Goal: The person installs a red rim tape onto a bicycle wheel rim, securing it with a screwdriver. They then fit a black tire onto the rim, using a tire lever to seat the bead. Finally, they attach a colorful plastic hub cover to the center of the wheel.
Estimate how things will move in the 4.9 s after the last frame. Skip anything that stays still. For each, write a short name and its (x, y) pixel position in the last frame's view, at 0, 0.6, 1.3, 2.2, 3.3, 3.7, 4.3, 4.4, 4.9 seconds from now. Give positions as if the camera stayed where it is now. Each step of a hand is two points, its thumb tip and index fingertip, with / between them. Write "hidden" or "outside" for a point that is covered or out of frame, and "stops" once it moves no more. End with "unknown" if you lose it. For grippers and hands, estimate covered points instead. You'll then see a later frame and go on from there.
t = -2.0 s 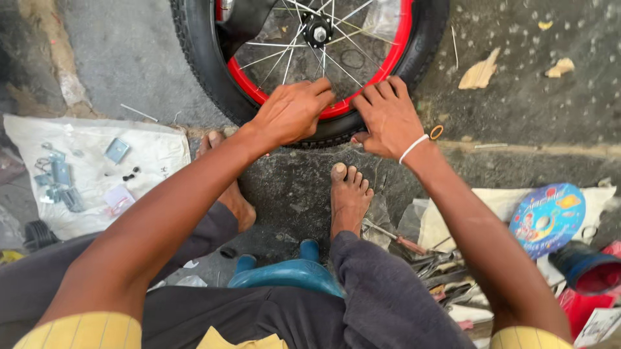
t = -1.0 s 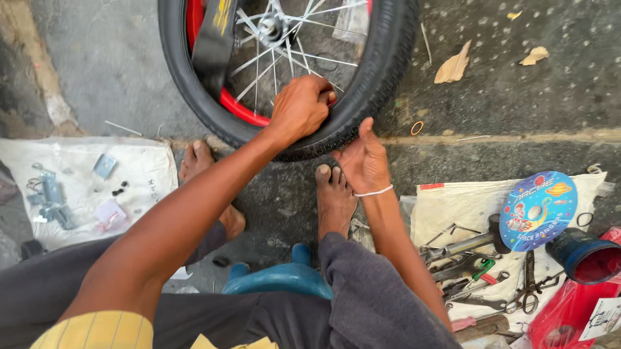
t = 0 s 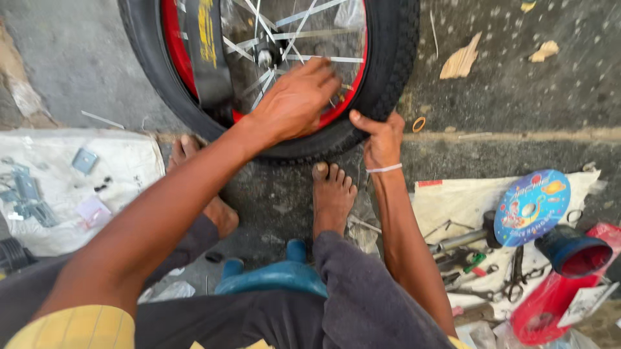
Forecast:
bicycle wheel with red rim and black tire: (269, 50) (266, 42) (265, 48) (282, 50) (279, 38) (264, 36) (277, 47) (284, 54) (284, 53)
black inner tube: (210, 56) (202, 41) (202, 47) (215, 76) (210, 71) (203, 87) (244, 106) (250, 119) hidden
left hand: (322, 94)/(337, 71) (337, 89)/(338, 88) (337, 89)/(332, 90) (282, 122)/(302, 102) (271, 148)/(270, 141) (289, 141)/(295, 115) (229, 164)/(244, 104) (229, 162)/(248, 105) (238, 161)/(238, 134)
right hand: (354, 113)/(362, 96) (353, 111)/(366, 90) (360, 109)/(370, 90) (339, 115)/(343, 102) (297, 152)/(298, 137) (309, 108)/(310, 89) (282, 169)/(276, 117) (278, 175)/(271, 126) (273, 168)/(272, 138)

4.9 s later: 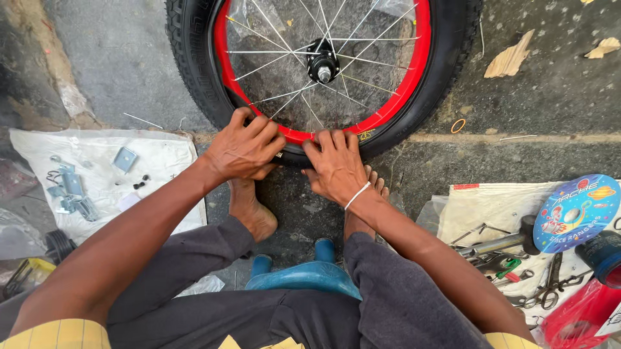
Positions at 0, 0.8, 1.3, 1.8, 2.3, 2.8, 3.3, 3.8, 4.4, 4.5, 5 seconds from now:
bicycle wheel with red rim and black tire: (322, 60) (319, 57) (322, 61) (343, 71) (297, 25) (369, 49) (343, 70) (335, 88) (350, 78) stops
flat screwdriver with reddish handle: (390, 222) (390, 222) (390, 222) (390, 222) (427, 215) (419, 220) (407, 228) (384, 243) (285, 188) (283, 174) (300, 160)
left hand: (273, 166)/(275, 139) (246, 140)/(249, 125) (287, 173)/(282, 141) outside (161, 30)/(168, 20) (280, 54)/(236, 39) (262, 66)/(240, 55) (254, 132)/(231, 116) (245, 120)/(244, 92) (244, 118)/(244, 94) (249, 121)/(243, 100)
right hand: (307, 173)/(308, 143) (350, 155)/(345, 139) (391, 159)/(380, 129) (512, 63)/(484, 70) (428, 193)/(441, 186) (484, 238)/(492, 227) (574, 250)/(595, 241) (474, 239)/(499, 219) (382, 191)/(355, 169) (392, 174)/(366, 153) (380, 154)/(384, 145)

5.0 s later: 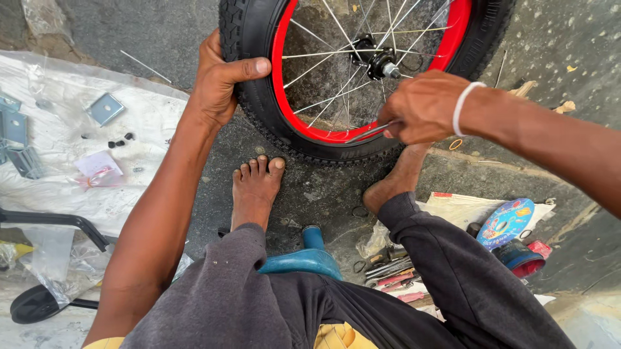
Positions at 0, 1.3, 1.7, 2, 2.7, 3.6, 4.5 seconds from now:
bicycle wheel with red rim and black tire: (371, 56) (381, 59) (382, 56) (369, 52) (374, 56) (381, 39) (381, 51)
flat screwdriver with reddish handle: (380, 129) (360, 175) (327, 183) (340, 124) (329, 121) (300, 184) (326, 164)
left hand: (267, 68)/(259, 39) (273, 70)/(269, 56) (310, 119)/(278, 65) (285, 67)/(259, 45) (296, 64)/(275, 44) (304, 52)/(251, 8) (307, 111)/(284, 86)
right hand: (393, 136)/(391, 127) (355, 189)/(366, 189) (323, 198)/(329, 195) (339, 144)/(340, 128) (327, 130)/(323, 141) (294, 200)/(301, 188) (307, 182)/(311, 185)

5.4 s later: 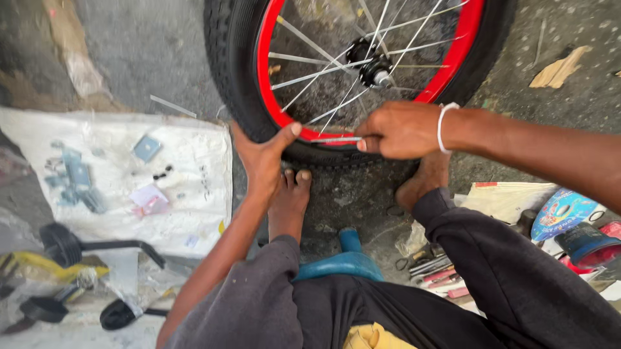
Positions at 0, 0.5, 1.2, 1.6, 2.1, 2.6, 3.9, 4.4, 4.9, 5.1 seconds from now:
bicycle wheel with red rim and black tire: (367, 62) (382, 73) (368, 69) (381, 62) (367, 64) (374, 59) stops
flat screwdriver with reddish handle: (351, 140) (321, 188) (367, 145) (341, 184) (342, 171) (330, 164) (319, 169) (356, 204) (356, 130) (348, 128)
left hand: (298, 134)/(259, 113) (306, 131)/(271, 97) (299, 139)/(280, 121) (302, 139)/(277, 114) (273, 95)/(231, 67) (288, 124)/(280, 108) (288, 118)/(276, 96) (281, 93)/(260, 66) (295, 124)/(279, 110) (293, 122)/(267, 109)
right hand: (362, 155)/(370, 150) (306, 199)/(313, 191) (374, 158)/(383, 153) (328, 198)/(333, 199) (358, 196)/(355, 171) (328, 181)/(335, 179) (313, 182)/(313, 182) (372, 225)/(369, 203) (362, 137)/(364, 130) (359, 137)/(368, 139)

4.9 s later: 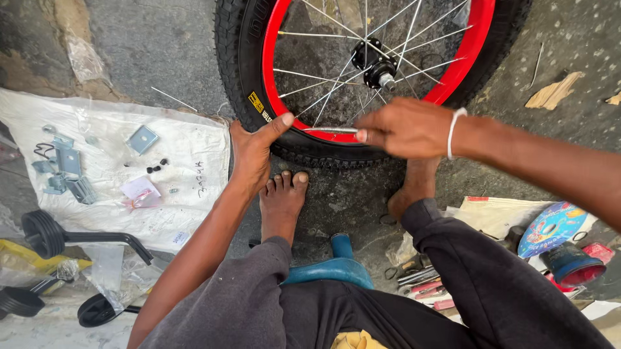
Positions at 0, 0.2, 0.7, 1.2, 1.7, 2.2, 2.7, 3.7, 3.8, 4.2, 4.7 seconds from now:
bicycle wheel with red rim and black tire: (375, 62) (372, 58) (376, 75) (368, 59) (371, 60) (366, 58) (367, 59) (368, 54) (369, 55) (370, 51) (332, 48)
flat screwdriver with reddish handle: (347, 130) (340, 127) (304, 184) (363, 144) (354, 134) (313, 180) (371, 143) (356, 119) (355, 125) (340, 180) (340, 197)
left hand: (287, 119)/(272, 104) (285, 117)/(260, 101) (291, 126)/(279, 103) (284, 125)/(278, 117) (283, 122)/(281, 110) (283, 119)/(282, 108) (280, 122)/(280, 111) (278, 118)/(279, 108) (280, 117)/(280, 108) (284, 117)/(286, 110) (255, 90)/(238, 67)
right hand: (353, 137)/(355, 130) (349, 137)/(359, 139) (294, 193)/(297, 191) (376, 168)/(373, 146) (364, 143)/(366, 138) (297, 193)/(303, 189) (388, 161)/(383, 138) (398, 117)/(374, 106) (383, 126)/(382, 115) (327, 194)/(330, 191) (344, 208)/(349, 197)

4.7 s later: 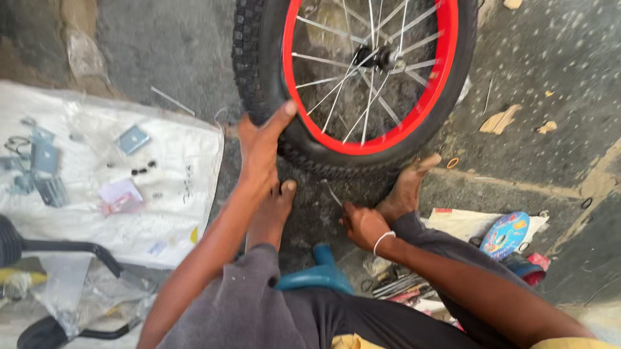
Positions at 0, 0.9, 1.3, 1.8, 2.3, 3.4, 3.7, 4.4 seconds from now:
bicycle wheel with red rim and black tire: (367, 60) (383, 52) (393, 24) (394, 41) (385, 44) (390, 37) (382, 35) (377, 35)
flat screwdriver with reddish handle: (342, 205) (339, 203) (338, 206) (340, 210) (338, 221) (331, 213) (348, 208) (331, 102)
left hand: (293, 90)/(271, 68) (322, 128)/(256, 90) (319, 36)/outside (300, 73)/(284, 51) (289, 71)/(279, 60) (287, 69)/(287, 43) (288, 74)/(290, 51) (278, 81)/(304, 56)
right hand: (343, 216)/(348, 205) (344, 217)/(348, 199) (345, 215)/(349, 198) (345, 223)/(352, 212) (306, 73)/(307, 73) (343, 223)/(339, 210) (358, 199)/(362, 204) (330, 115)/(336, 124)

